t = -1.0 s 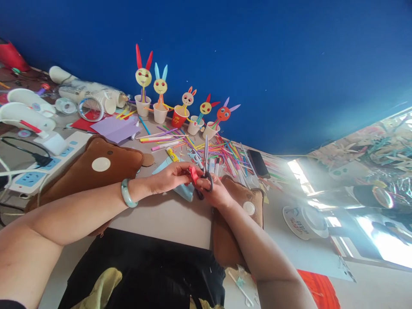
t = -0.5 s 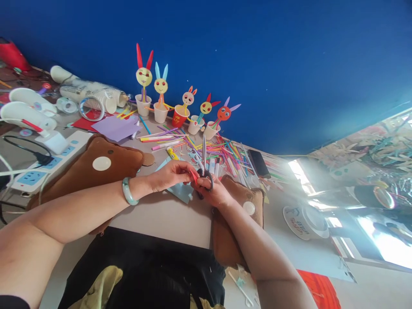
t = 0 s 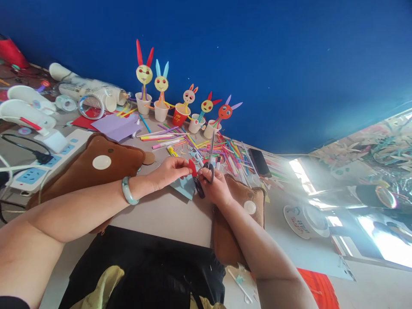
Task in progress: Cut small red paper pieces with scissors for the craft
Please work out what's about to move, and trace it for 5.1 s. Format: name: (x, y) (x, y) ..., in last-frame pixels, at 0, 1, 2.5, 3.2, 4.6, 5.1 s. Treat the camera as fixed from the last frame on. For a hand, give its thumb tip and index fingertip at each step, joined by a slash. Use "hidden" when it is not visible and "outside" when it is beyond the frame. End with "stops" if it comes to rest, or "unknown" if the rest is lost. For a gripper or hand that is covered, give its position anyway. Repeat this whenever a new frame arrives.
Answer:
black-handled scissors: (209, 160) (202, 169) (202, 170) (204, 165) (189, 147) (198, 169)
right hand: (200, 167)/(201, 177) (193, 175)/(199, 179) (193, 174)/(199, 179) (195, 172)/(199, 177) (195, 162)/(197, 167) (193, 166)/(196, 176)

